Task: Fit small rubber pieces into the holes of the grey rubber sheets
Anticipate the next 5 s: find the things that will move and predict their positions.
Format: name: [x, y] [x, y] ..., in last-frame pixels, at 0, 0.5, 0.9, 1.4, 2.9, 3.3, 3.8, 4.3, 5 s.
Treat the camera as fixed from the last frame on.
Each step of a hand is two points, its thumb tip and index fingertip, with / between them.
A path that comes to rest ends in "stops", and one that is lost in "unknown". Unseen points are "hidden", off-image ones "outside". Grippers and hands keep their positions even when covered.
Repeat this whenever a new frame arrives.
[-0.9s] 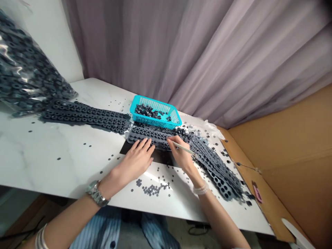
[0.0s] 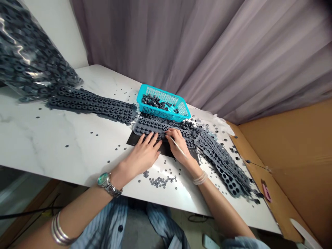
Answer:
thin metal poking tool: [178, 147] [187, 145] [182, 149] [174, 154] [179, 143] [181, 142] [178, 146] [192, 136] [174, 141]
right hand: [167, 135]/[166, 137] [176, 136]/[174, 137] [167, 141]/[166, 142] [170, 138]/[167, 139] [173, 129]/[170, 128] [167, 135]/[166, 135] [164, 137]/[162, 136] [181, 126]/[180, 126] [160, 136]/[159, 136]

